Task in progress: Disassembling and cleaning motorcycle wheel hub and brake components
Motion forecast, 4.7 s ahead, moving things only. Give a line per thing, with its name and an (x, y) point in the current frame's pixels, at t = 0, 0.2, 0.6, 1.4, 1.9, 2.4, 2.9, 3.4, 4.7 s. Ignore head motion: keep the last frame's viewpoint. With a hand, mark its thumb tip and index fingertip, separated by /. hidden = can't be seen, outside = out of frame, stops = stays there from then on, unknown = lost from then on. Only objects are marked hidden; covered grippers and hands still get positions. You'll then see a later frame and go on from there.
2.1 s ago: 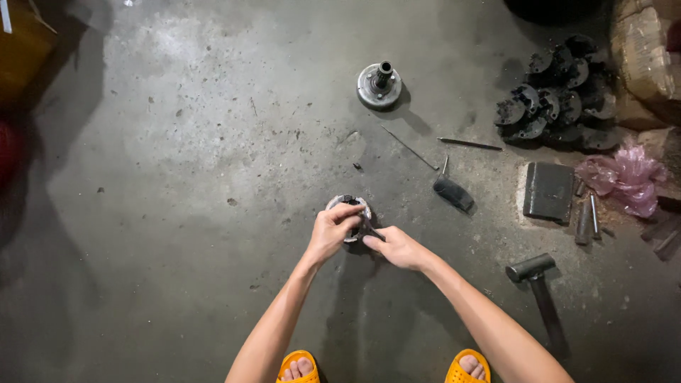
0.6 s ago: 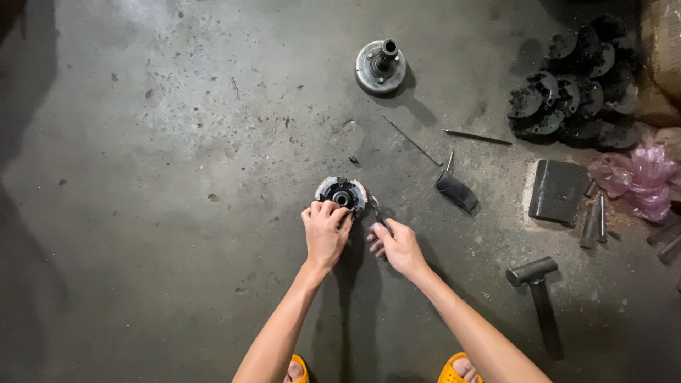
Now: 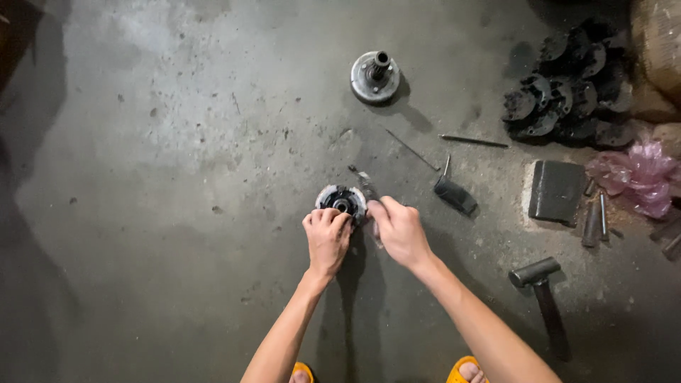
metal pliers: (371, 194) (418, 209) (400, 215) (375, 250) (374, 248) (385, 204) (371, 228) (384, 223) (396, 222)
small dark spring: (352, 168) (357, 176) (347, 180) (357, 231) (359, 234) (323, 232) hidden hidden hidden
left hand: (350, 219)/(351, 217) (346, 188)/(355, 175) (345, 185)/(350, 177) (360, 246)/(362, 234) (366, 250)/(366, 236) (327, 240)/(324, 235) (329, 214)/(327, 211) (350, 218)/(349, 219) (350, 224)/(341, 210)
right hand: (371, 207)/(378, 229) (402, 209)/(397, 208) (395, 223)/(387, 228) (372, 259)/(388, 275) (370, 259)/(387, 274) (373, 221)/(376, 232) (371, 234)/(362, 238) (383, 228)/(375, 239) (395, 224)/(402, 230)

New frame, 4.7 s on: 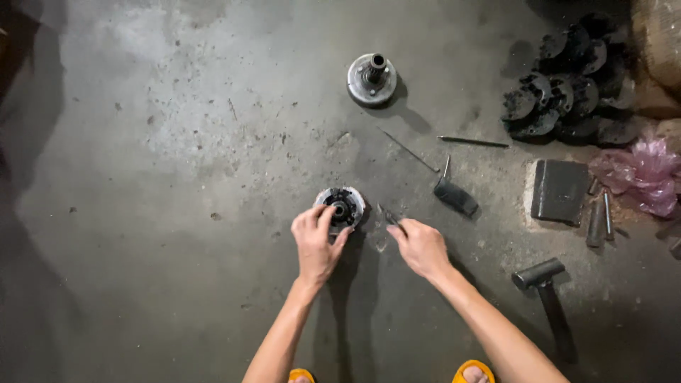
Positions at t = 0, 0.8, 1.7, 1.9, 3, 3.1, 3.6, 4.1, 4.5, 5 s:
round metal hub with shoes: (339, 211) (339, 207) (341, 212) (340, 211) (345, 209) (345, 213) (345, 221) (346, 242) (341, 247) (343, 241)
metal pliers: (395, 221) (393, 236) (395, 235) (398, 238) (396, 203) (408, 220) (417, 238) stops
thin metal hook rod: (411, 151) (411, 151) (411, 151) (411, 151) (411, 151) (411, 151) (397, 145) (359, 235) (344, 242) (338, 250)
left hand: (348, 225)/(338, 211) (353, 226)/(351, 222) (353, 240)/(354, 236) (348, 226)/(348, 226) (357, 226)/(349, 217) (357, 234)/(337, 205) (352, 248)/(328, 202) (348, 271)/(324, 220) (331, 256)/(318, 230) (331, 248)/(323, 227)
right hand: (393, 224)/(400, 230) (399, 226)/(399, 224) (380, 242)/(384, 224) (399, 249)/(407, 231) (392, 216)/(398, 223) (404, 219)/(411, 218) (412, 171)/(414, 162) (375, 238)/(381, 240) (361, 243)/(370, 245) (353, 266)/(353, 266)

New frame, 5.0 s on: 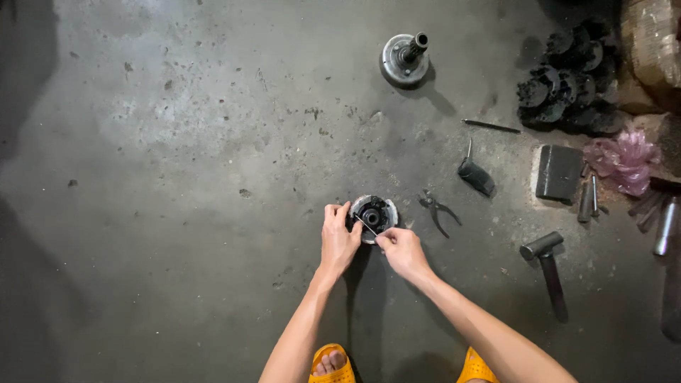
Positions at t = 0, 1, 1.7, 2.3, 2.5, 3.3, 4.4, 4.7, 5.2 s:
round metal hub with shoes: (372, 218) (373, 224) (374, 221) (380, 216) (382, 214) (393, 221) (371, 206) (371, 207) (368, 211)
thin metal hook rod: (368, 227) (367, 232) hidden hidden hidden (427, 203) (365, 212) (365, 214) hidden
left hand: (359, 225)/(349, 205) (361, 228)/(354, 215) (360, 227)/(357, 218) (358, 222)/(355, 219) (357, 218)/(356, 217) (382, 250)/(397, 202) (360, 216)/(349, 198) (359, 216)/(350, 199) (357, 217)/(351, 207)
right hand: (380, 242)/(377, 243) (380, 238)/(377, 243) (370, 236)/(377, 243) (361, 219)/(362, 225) (360, 216)/(362, 221) (435, 209)/(433, 207) (376, 227)/(372, 226) stops

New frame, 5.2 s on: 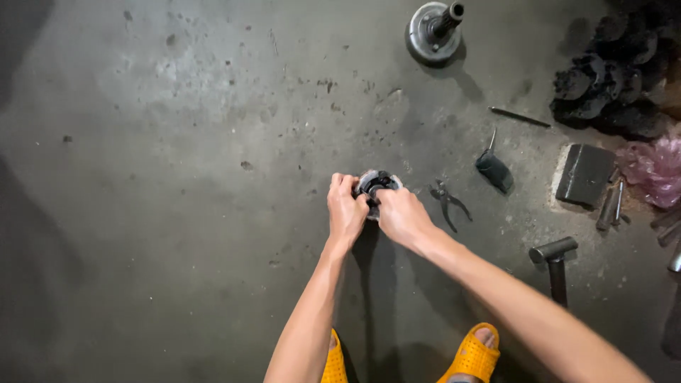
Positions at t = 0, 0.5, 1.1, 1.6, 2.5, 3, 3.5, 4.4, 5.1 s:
thin metal hook rod: hidden hidden hidden hidden (392, 180) (375, 187) (371, 193) hidden hidden
left hand: (366, 199)/(360, 187) (362, 188)/(359, 188) (359, 185)/(360, 191) (362, 190)/(361, 191) (391, 213)/(360, 186) (372, 200)/(355, 173) (368, 193)/(362, 175) (366, 197)/(363, 183) (362, 188)/(363, 189)
right hand: (384, 206)/(379, 208) (371, 192)/(374, 199) (359, 180)/(360, 184) (355, 176)/(357, 177) (414, 186)/(412, 186) (393, 192)/(393, 194) (384, 206)/(380, 202) (383, 198)/(379, 202) (366, 188)/(368, 192)

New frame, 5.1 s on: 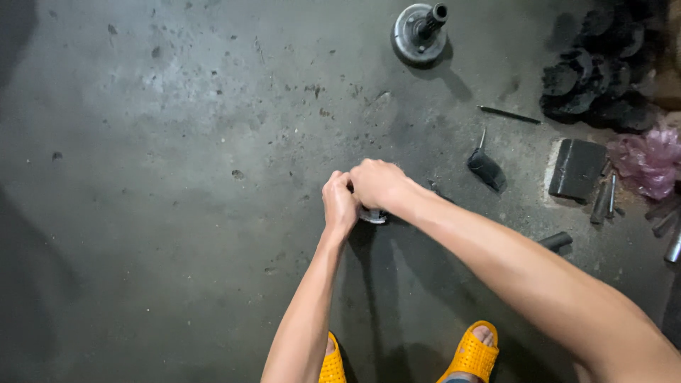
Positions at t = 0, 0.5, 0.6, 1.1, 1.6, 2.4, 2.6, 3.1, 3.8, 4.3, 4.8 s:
round metal hub with shoes: (372, 205) (371, 193) (382, 182) (380, 184) (386, 195) (365, 190) (367, 182) (371, 179) (373, 173) (371, 177) (366, 174)
metal pliers: (439, 194) (439, 194) (439, 194) (439, 194) (439, 194) (439, 194) (439, 194) (443, 195) (450, 163) (432, 170) (431, 171)
left hand: (357, 189)/(358, 190) (358, 185)/(357, 185) (360, 186)/(358, 185) (362, 188)/(357, 183) (366, 191)/(360, 183) (356, 181)/(356, 172) (361, 175)/(359, 164) (375, 203)/(359, 155) (387, 197)/(360, 152) stops
right hand: (361, 189)/(364, 192) (346, 172)/(351, 176) (344, 173)/(348, 179) (344, 175)/(346, 178) (347, 159)/(350, 164) (491, 143)/(488, 141) (490, 159)/(491, 156) (436, 205)/(438, 195) (440, 152)/(426, 156) (413, 160)/(407, 166) (417, 159)/(407, 164)

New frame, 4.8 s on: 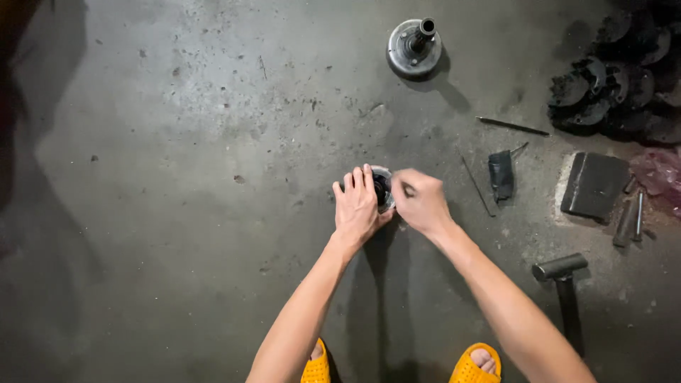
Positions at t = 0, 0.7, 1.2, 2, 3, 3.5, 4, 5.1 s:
round metal hub with shoes: (372, 189) (376, 190) (379, 189) (364, 184) (358, 178) (365, 177) (362, 185) (364, 186)
metal pliers: (408, 189) (407, 187) (421, 178) (418, 185) (407, 172) (404, 172) hidden (564, 178)
metal hammer: (563, 280) (563, 280) (563, 280) (563, 280) (563, 280) (563, 280) (563, 280) (497, 235)
left hand: (389, 215)/(365, 169) (389, 217)/(366, 168) (389, 218)/(366, 171) (364, 203)/(350, 163) (374, 203)/(345, 161) (375, 202)/(351, 159) (371, 213)/(350, 169) (370, 208)/(355, 169)
right hand: (402, 177)/(393, 181) (409, 171)/(399, 180) (409, 174)/(400, 184) (417, 173)/(406, 183) (397, 159)/(385, 162) (396, 168)/(401, 187) (491, 165)/(520, 145) (489, 251)/(496, 229)

